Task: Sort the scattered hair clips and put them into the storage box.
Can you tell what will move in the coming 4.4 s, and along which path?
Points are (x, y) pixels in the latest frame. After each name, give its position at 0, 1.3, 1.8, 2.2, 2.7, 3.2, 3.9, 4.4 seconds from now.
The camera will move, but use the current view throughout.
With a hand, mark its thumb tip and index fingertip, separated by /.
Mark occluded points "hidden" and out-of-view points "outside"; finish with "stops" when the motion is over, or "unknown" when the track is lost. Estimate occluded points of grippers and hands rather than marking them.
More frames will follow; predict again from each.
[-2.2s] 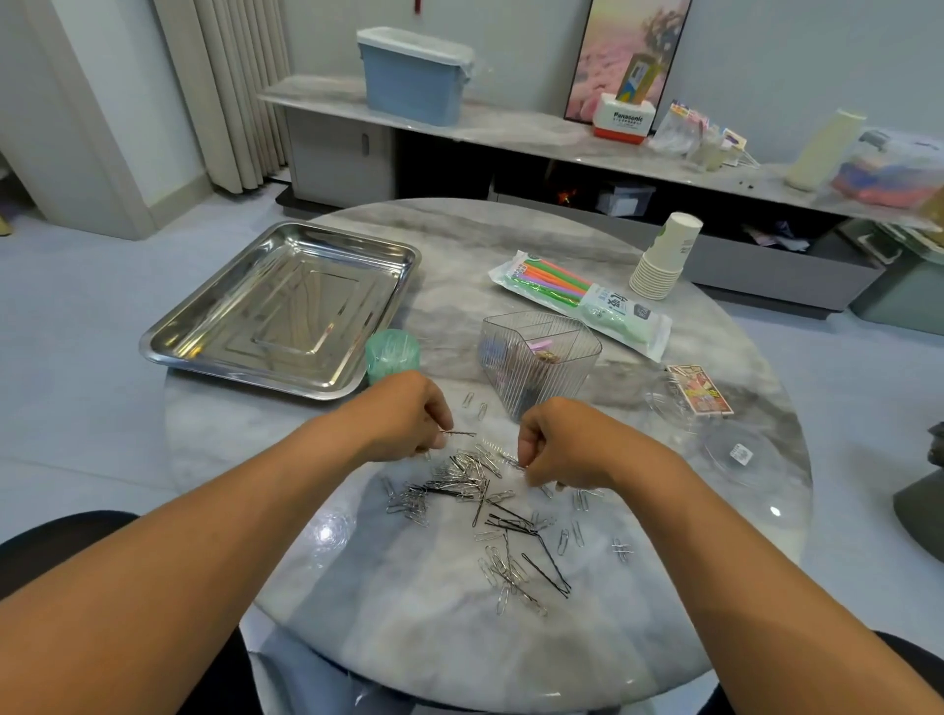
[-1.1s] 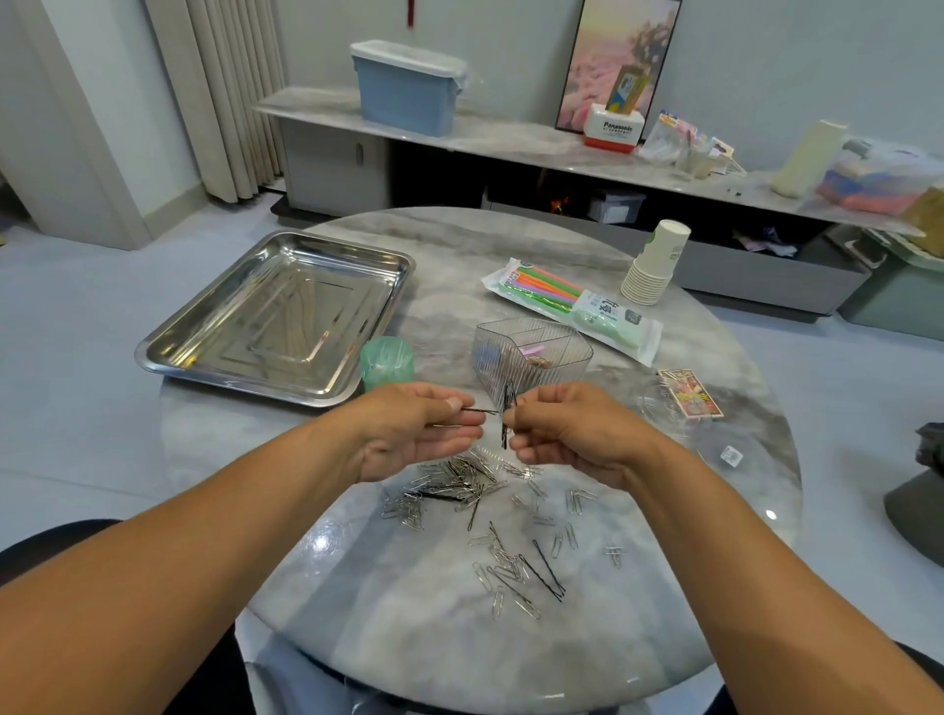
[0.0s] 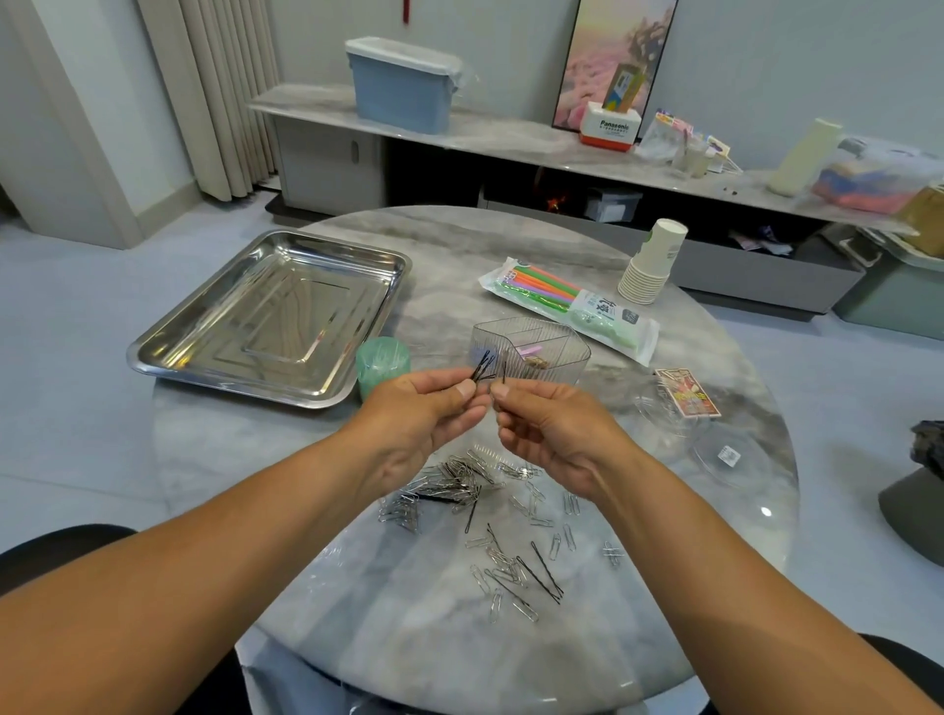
bunch of black bobby pins: hidden hidden hidden (443, 443) (425, 457) (424, 457) (445, 490) (450, 428)
left hand: (471, 394)/(474, 379) (413, 479)/(414, 436) (441, 505)/(446, 483) (436, 454)/(430, 453) (412, 444)/(421, 443) (408, 445)/(422, 444) (429, 477)/(429, 483) (437, 448)/(446, 445)
right hand: (488, 393)/(482, 393) (528, 338)/(538, 343) (484, 498)/(464, 478) (513, 476)/(512, 476) (502, 452)/(499, 450) (504, 468)/(507, 471) (507, 459)/(506, 460) (524, 469)/(522, 479)

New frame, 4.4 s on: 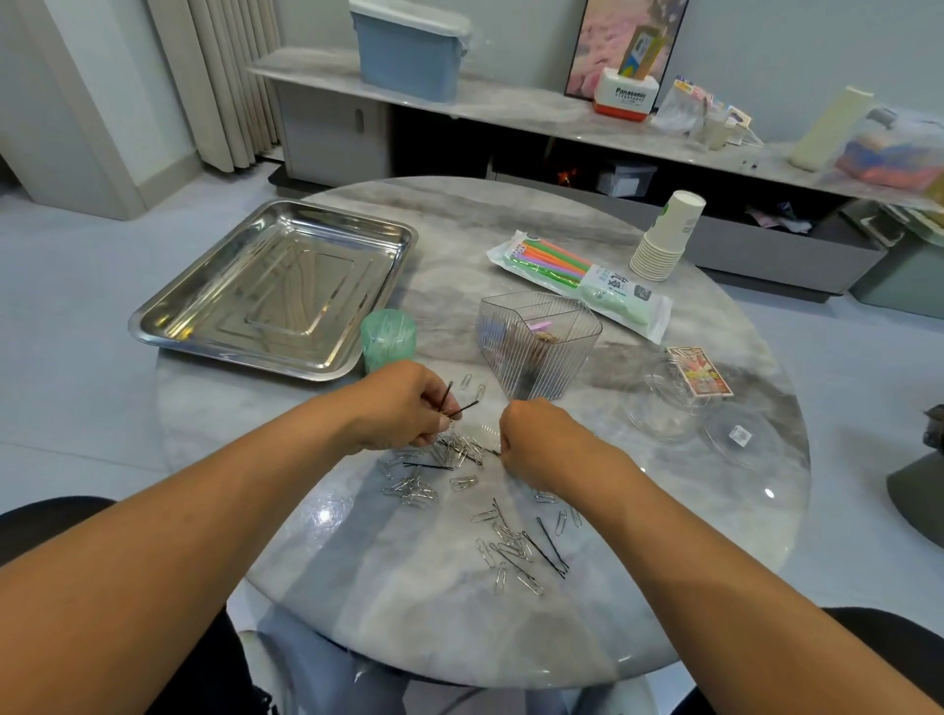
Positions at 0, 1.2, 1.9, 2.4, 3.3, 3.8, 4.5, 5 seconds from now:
bunch of black bobby pins: (456, 402) (479, 370) (548, 324) hidden hidden hidden hidden hidden
bunch of black bobby pins: (428, 466) (428, 466) (428, 466) (428, 466) (431, 465) (450, 463) (485, 372) (533, 340)
left hand: (443, 423)/(451, 420) (472, 416)/(480, 415) (413, 426)/(415, 391) (435, 442)/(433, 435) (398, 461)/(414, 454) (423, 446)/(415, 452) (481, 392)/(486, 398) (468, 445)/(459, 411)
right hand: (531, 446)/(528, 455) (471, 393)/(483, 388) (542, 326)/(538, 321) (479, 431)/(471, 422) (492, 456)/(499, 452) (540, 447)/(531, 451) (484, 382)/(486, 372) (523, 337)/(523, 334)

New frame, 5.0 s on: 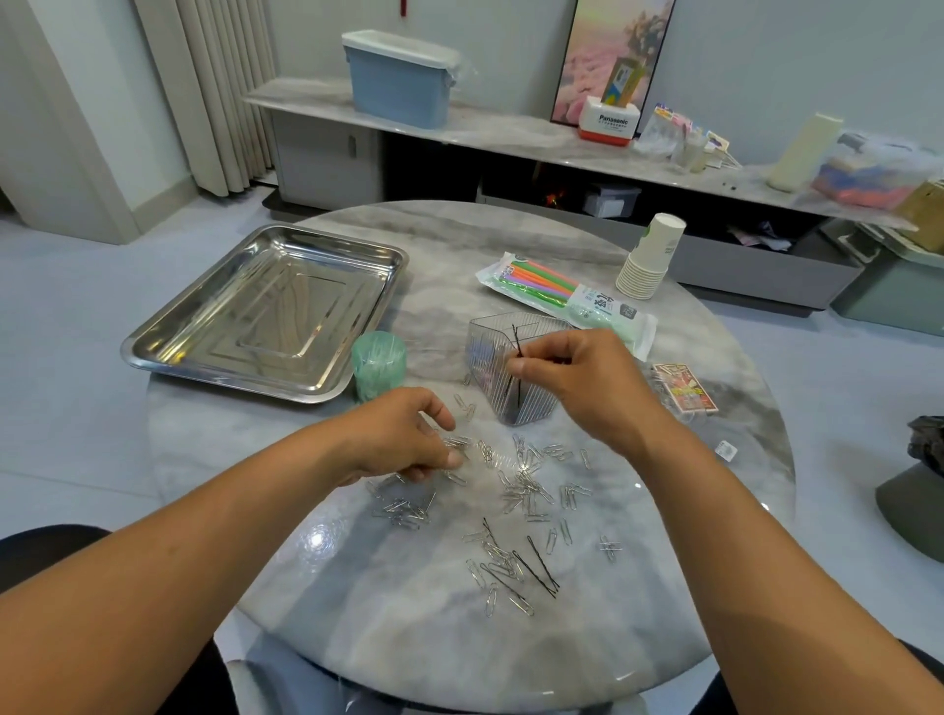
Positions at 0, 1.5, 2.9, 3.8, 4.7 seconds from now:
clear ribbed storage box: (512, 369) (512, 369) (506, 362) (540, 346) (540, 346)
pile of silver paper clips: (504, 481) (504, 481) (515, 483) (538, 490) (541, 498)
left hand: (458, 465)/(449, 431) (488, 473)/(489, 481) (457, 470)/(439, 415) (522, 442)/(523, 403) (547, 457)/(552, 417)
right hand: (509, 358)/(509, 355) (547, 543)/(566, 535) (491, 367)/(542, 314) (576, 453)/(583, 427) (589, 450)/(575, 427)

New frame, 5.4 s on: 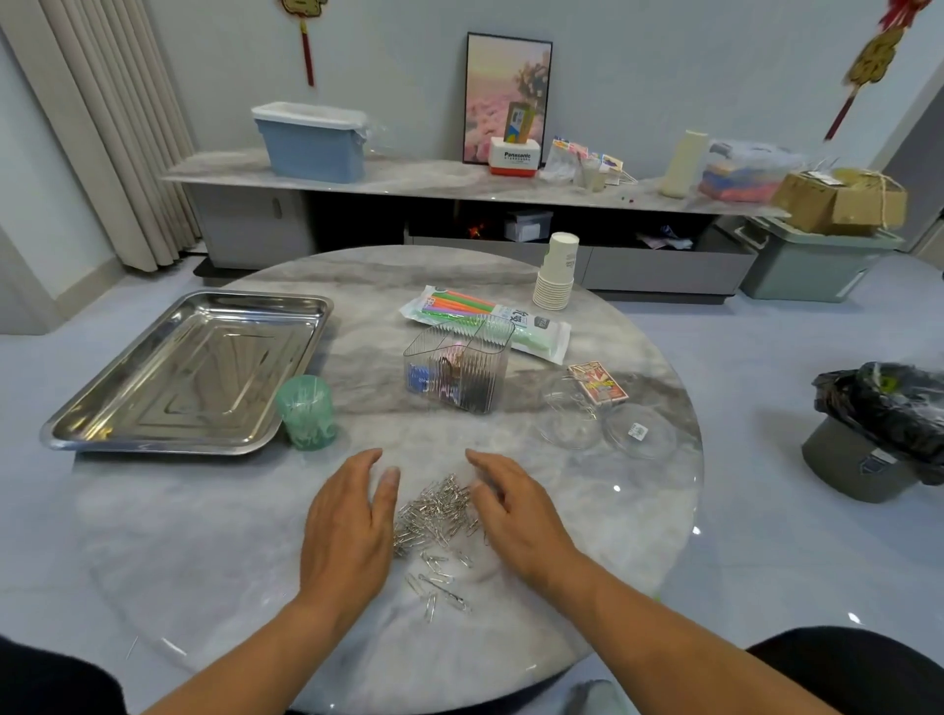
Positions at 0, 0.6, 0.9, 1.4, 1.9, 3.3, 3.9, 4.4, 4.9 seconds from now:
clear ribbed storage box: (457, 366) (453, 356) (434, 355) (421, 369) stops
round clear plastic tub: (571, 413) (571, 413) (571, 413) (553, 411) (535, 409) (335, 468) (337, 476) (336, 459) (329, 456)
colorful card box: (597, 383) (597, 383) (597, 383) (597, 383) (593, 373) (570, 388) stops
pile of silver paper clips: (434, 517) (447, 509) (447, 509) (447, 509) (447, 509) (417, 510) (437, 505) (353, 468) (339, 466)
left hand: (388, 470)/(381, 450) (421, 437)/(425, 417) (433, 474)/(431, 441) (425, 429)/(418, 398) (454, 471)/(427, 407) (369, 530)/(367, 394) (385, 525)/(359, 372) (391, 505)/(343, 369) (379, 496)/(344, 365)
right hand: (475, 480)/(466, 453) (469, 342)/(483, 343) (453, 346)/(468, 349) (476, 364)/(481, 336) (514, 406)/(555, 370) (406, 476)/(425, 478) (429, 366)/(427, 408) (383, 381)/(364, 407) (375, 514)/(424, 456)

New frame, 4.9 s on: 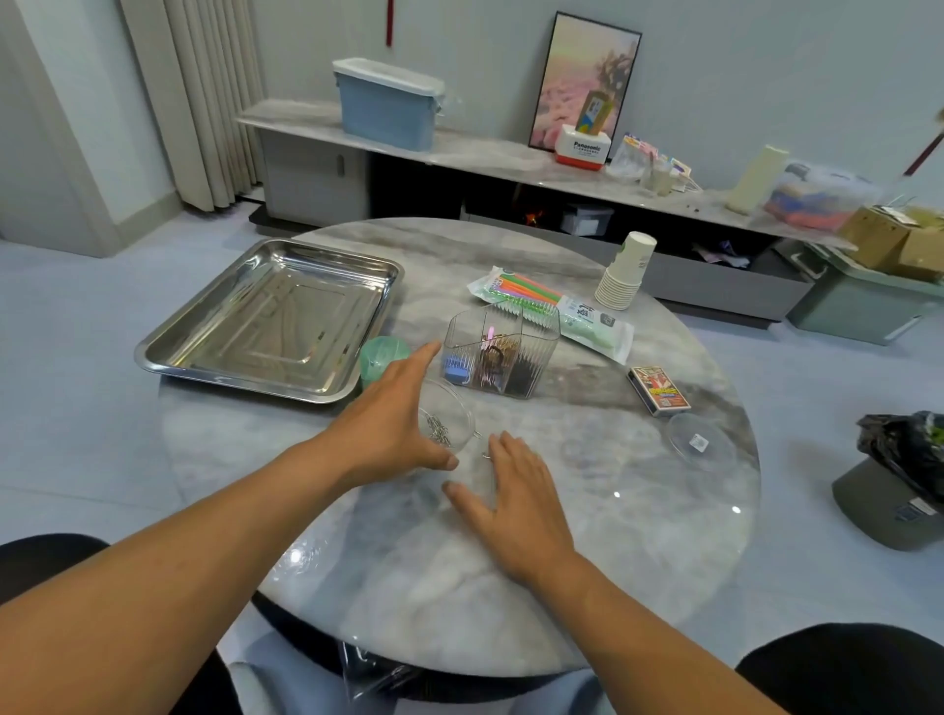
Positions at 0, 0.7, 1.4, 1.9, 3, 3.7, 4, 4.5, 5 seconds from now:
round clear plastic tub: (443, 419) (452, 428) (443, 425) (449, 434) (456, 432) (466, 434) (469, 441) (471, 448) (480, 453)
pile of silver paper clips: (437, 431) (443, 443) (442, 438) (444, 445) (448, 441) (459, 443) (462, 449) (463, 456) (472, 460)
left hand: (463, 465)/(441, 332) (466, 482)/(456, 346) (461, 468)/(439, 341) (460, 478)/(450, 351) (453, 475)/(464, 348) (464, 478)/(471, 350) (472, 486)/(475, 355) (474, 493)/(477, 361) (492, 497)/(492, 361)
right hand: (452, 482)/(491, 433) (507, 457)/(521, 466) (497, 368)/(483, 390) (556, 484)/(519, 474) (535, 455)/(534, 455) (541, 485)/(520, 471) (553, 539)/(542, 499) (558, 500)/(545, 499) (496, 424)/(501, 418)

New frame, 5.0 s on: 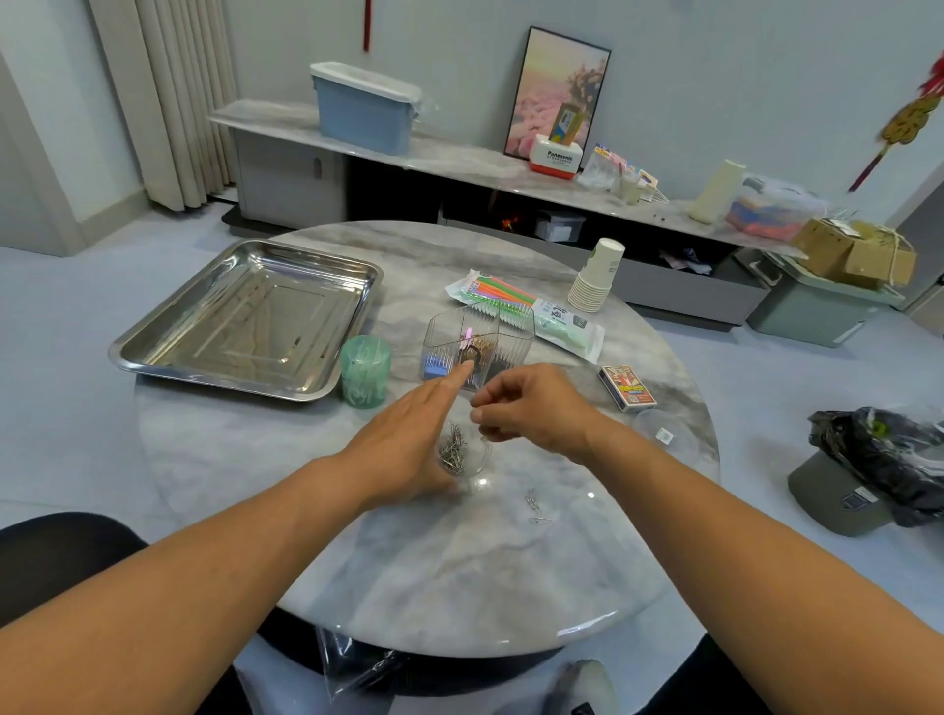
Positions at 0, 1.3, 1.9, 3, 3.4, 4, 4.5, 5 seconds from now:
round clear plastic tub: (460, 442) (461, 445) (465, 443) (458, 410) (472, 395) (512, 405) (512, 415) (509, 417)
pile of silver paper clips: (451, 453) (455, 455) (455, 457) (458, 426) (472, 414) (517, 421) (514, 430) (512, 432)
left hand: (471, 487)/(471, 358) (466, 489)/(479, 361) (463, 492)/(476, 363) (467, 457)/(439, 328) (484, 443)/(450, 319) (529, 446)/(491, 347) (527, 455)/(495, 371) (525, 463)/(498, 372)
right hand: (474, 418)/(480, 412) (493, 447)/(486, 438) (558, 506)/(552, 502) (492, 362)/(493, 363) (529, 294)/(533, 305) (604, 409)/(640, 396) (595, 422)/(642, 402) (586, 418)/(628, 417)

